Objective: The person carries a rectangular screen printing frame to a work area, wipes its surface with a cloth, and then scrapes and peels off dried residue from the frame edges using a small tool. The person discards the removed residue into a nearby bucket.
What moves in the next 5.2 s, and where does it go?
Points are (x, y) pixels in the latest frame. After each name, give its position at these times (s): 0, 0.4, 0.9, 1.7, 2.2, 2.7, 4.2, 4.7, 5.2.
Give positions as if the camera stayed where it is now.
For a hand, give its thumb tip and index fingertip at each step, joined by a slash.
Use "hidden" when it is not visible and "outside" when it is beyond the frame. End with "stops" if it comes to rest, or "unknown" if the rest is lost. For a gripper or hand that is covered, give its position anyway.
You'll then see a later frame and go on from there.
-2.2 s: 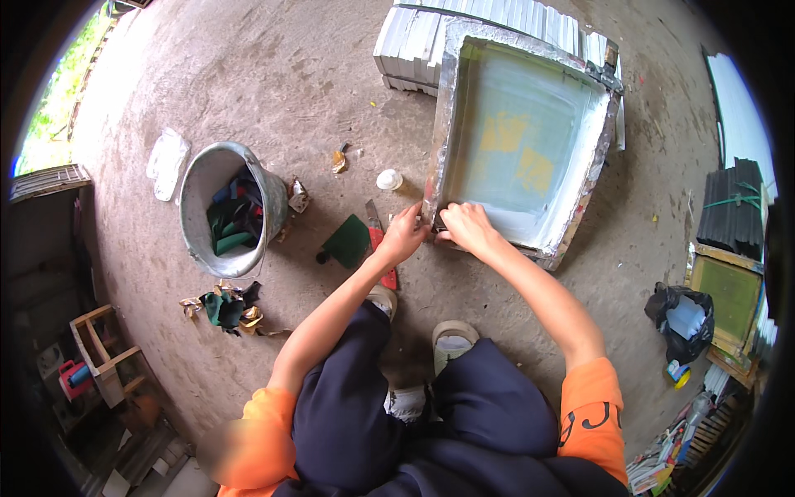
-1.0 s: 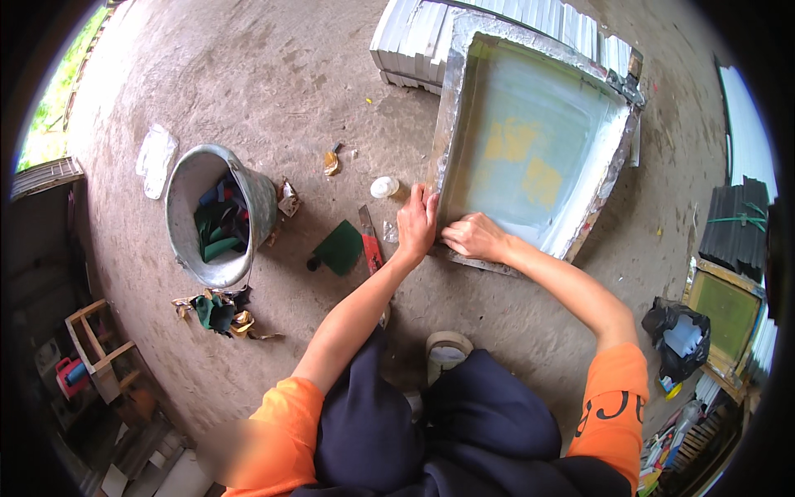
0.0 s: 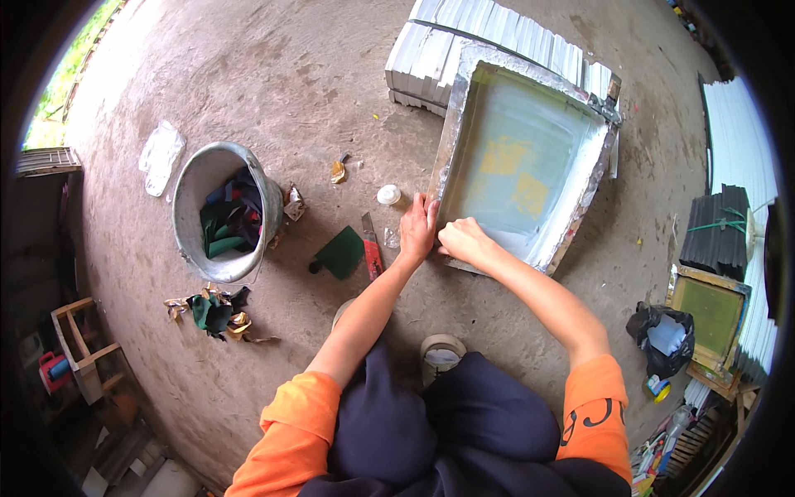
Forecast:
white strips of paint-coated tape residue: hidden hidden hidden hidden (456, 246) (483, 249) (490, 221) (453, 191) (534, 187)
left hand: (434, 201)/(425, 199) (434, 204)/(425, 202) (433, 205)/(424, 203) (430, 202)/(424, 202) (430, 204)/(422, 202) (426, 204)/(419, 201) (431, 196)/(422, 194) (439, 145)/(425, 153) (441, 140)/(426, 151)
right hand: (441, 253)/(453, 244) (445, 247)/(451, 248) (449, 245)/(451, 242) (443, 247)/(449, 237) (453, 249)/(458, 250) (506, 254)/(511, 260) (497, 223)/(506, 215) (431, 192)/(469, 171) (549, 192)/(539, 198)

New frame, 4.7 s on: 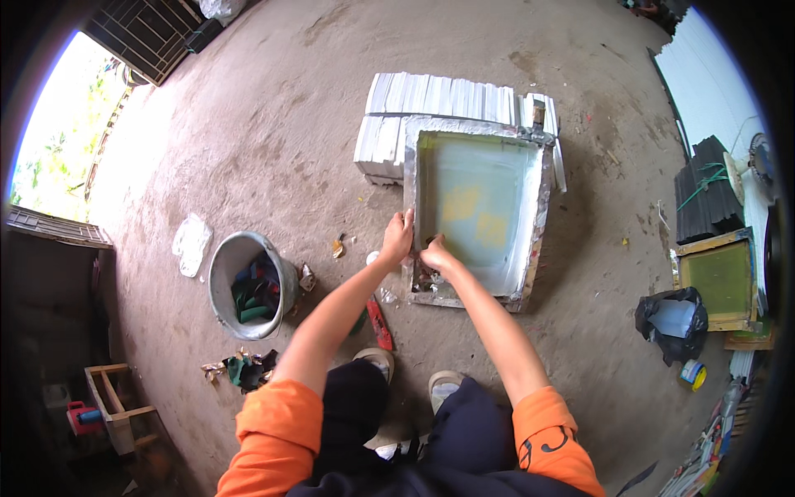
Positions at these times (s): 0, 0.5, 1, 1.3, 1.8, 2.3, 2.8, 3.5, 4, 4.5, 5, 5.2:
white strips of paint-coated tape residue: (434, 248) (495, 226) (499, 224) (505, 230) (505, 228) (502, 230) (501, 233) (484, 234) (486, 226) (473, 225) (470, 217) (478, 214)
left hand: (407, 213)/(400, 222) (406, 209)/(399, 220) (402, 169)/(391, 165) (410, 140)/(398, 139) (412, 128)/(406, 146) (416, 131)/(410, 148) (421, 131)/(415, 148) (419, 145)/(408, 138) (398, 241)/(395, 231) (410, 236)/(414, 240) stops
right hand: (411, 253)/(441, 228) (500, 225)/(497, 233) (442, 188)/(455, 167) (424, 165)/(430, 152) (428, 158)/(430, 162) (429, 158)/(432, 164) (430, 159)/(438, 167) (478, 181)/(484, 175) (423, 283)/(428, 267) (436, 294)/(439, 293) (504, 219)/(511, 222) (518, 208)/(526, 205)

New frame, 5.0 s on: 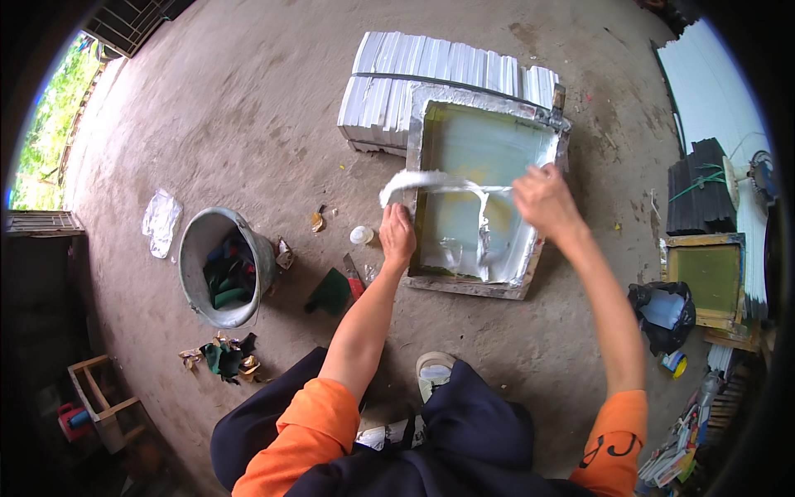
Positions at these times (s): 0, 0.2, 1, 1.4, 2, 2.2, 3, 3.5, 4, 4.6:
wooden screen printing frame: (484, 190) (491, 191) (491, 198) (487, 194) (491, 198) (489, 196) (500, 202) (503, 198) (519, 243) (528, 239)
white strips of paint-coated tape residue: (472, 191) (481, 188) (475, 218) (484, 197) (500, 192) (488, 189) (470, 207) (443, 225) (458, 282) (418, 270)
left hand: (402, 205)/(407, 210) (405, 202)/(407, 208) (484, 154)/(481, 146) (411, 167)/(408, 162) (423, 153)/(415, 171) (419, 152)/(412, 170) (430, 143)/(427, 159) (410, 150)/(414, 154) (438, 121)/(438, 119) (390, 101)/(406, 113)
right hand: (511, 197)/(518, 201) (527, 187)/(535, 185) (497, 232)/(497, 223) (542, 202)/(534, 195) (458, 188)/(459, 192) (504, 148)/(509, 155) (459, 126)/(465, 137) (436, 130)/(434, 143) (455, 156)/(445, 170) (434, 159)/(434, 168)

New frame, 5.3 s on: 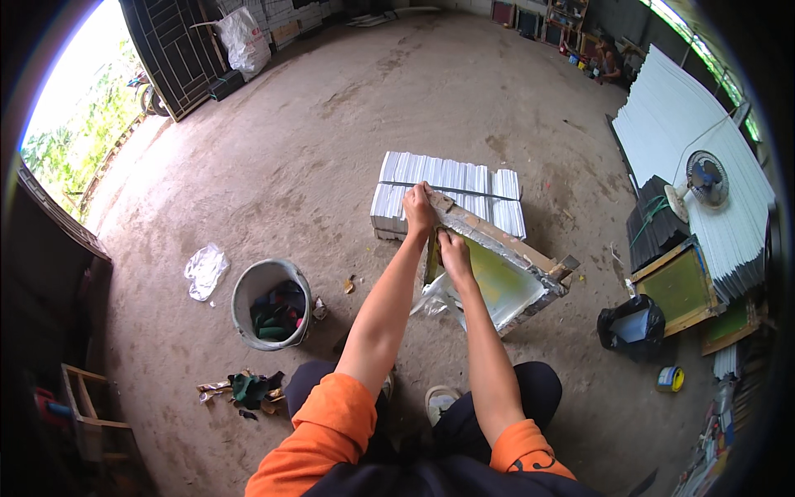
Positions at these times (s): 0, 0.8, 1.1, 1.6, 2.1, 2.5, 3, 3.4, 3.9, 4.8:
wooden screen printing frame: (492, 268) (491, 269) (486, 264) (485, 266) (475, 260) (484, 255) (463, 241) (455, 244) (456, 247) (456, 254)
white strips of paint-coated tape residue: (431, 296) (430, 308) (425, 307) (442, 305) (458, 325) (459, 319) (447, 302) (440, 307) (437, 305) (469, 286)
left hand: (423, 189)/(426, 193) (416, 195)/(426, 210) (418, 198)/(420, 209) (459, 200)/(446, 203) (429, 186)/(423, 201) (439, 181)/(431, 196) (414, 230)/(394, 209) (412, 227)/(395, 208) (419, 287)/(400, 268) (412, 298)/(398, 272)
right hand: (440, 229)/(437, 236) (460, 244)/(459, 240) (441, 238)/(434, 233) (423, 234)/(424, 241) (423, 267)/(424, 272) (439, 247)/(438, 250) (445, 251)/(448, 249) (432, 269)/(438, 266) (438, 305)/(443, 302) (441, 312)/(442, 294)

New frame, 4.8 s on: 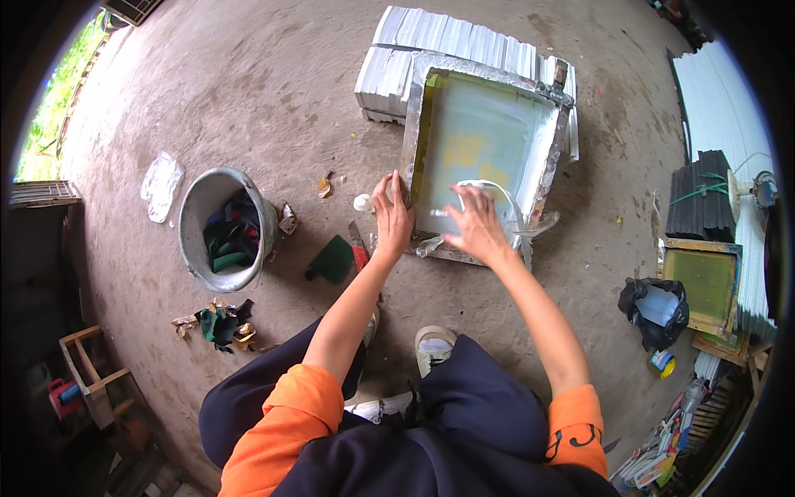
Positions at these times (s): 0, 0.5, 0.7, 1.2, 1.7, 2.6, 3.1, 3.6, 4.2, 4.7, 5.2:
white strips of paint-coated tape residue: (494, 205) (490, 219) (499, 218) (504, 218) (518, 225) (623, 235) (721, 147) (583, 115) (108, 310) (157, 336) (207, 306)
left hand: (412, 206)/(394, 172) (409, 214)/(404, 186) (409, 214)/(408, 187) (454, 224)/(447, 194) (460, 232)/(468, 199) (478, 209)/(473, 182) (628, 209)/(624, 140) (556, 141)/(514, 70) (86, 355)/(90, 351) (146, 377)/(151, 375) (222, 315)/(207, 318)
right hand: (451, 234)/(455, 210) (473, 237)/(473, 229) (495, 230)/(500, 226) (513, 225)/(510, 219) (529, 228)/(525, 230) (682, 211)/(670, 213) unknown

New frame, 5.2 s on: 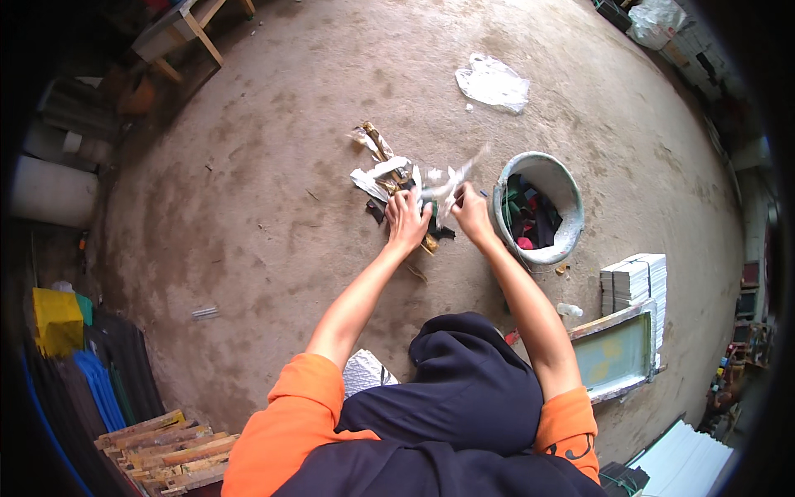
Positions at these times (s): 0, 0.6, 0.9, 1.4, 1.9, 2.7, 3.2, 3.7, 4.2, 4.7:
wooden screen printing frame: (606, 355) (606, 355) (606, 355) (606, 355) (606, 355) (598, 351) (597, 352) (594, 345) (592, 348) (598, 355)
white strips of paint-coated tape residue: (429, 184) (426, 187) (409, 181) stops
left hand: (430, 208)/(413, 187) (445, 198)/(439, 193) (407, 182)/(403, 178) (541, 212)/(543, 207) (596, 327)/(602, 322) (585, 313)/(610, 296) (583, 318)/(607, 297) (580, 314)/(603, 294) (620, 317)/(641, 303) (633, 306)/(649, 300)
right hand: (451, 203)/(459, 192) (447, 216)/(454, 202) (463, 214)/(462, 203) (577, 260)/(579, 252) (595, 398)/(600, 400) (621, 378)/(619, 375) (631, 374)/(629, 371) (632, 371)/(627, 367) (627, 371)/(630, 382) (631, 381)/(630, 381)

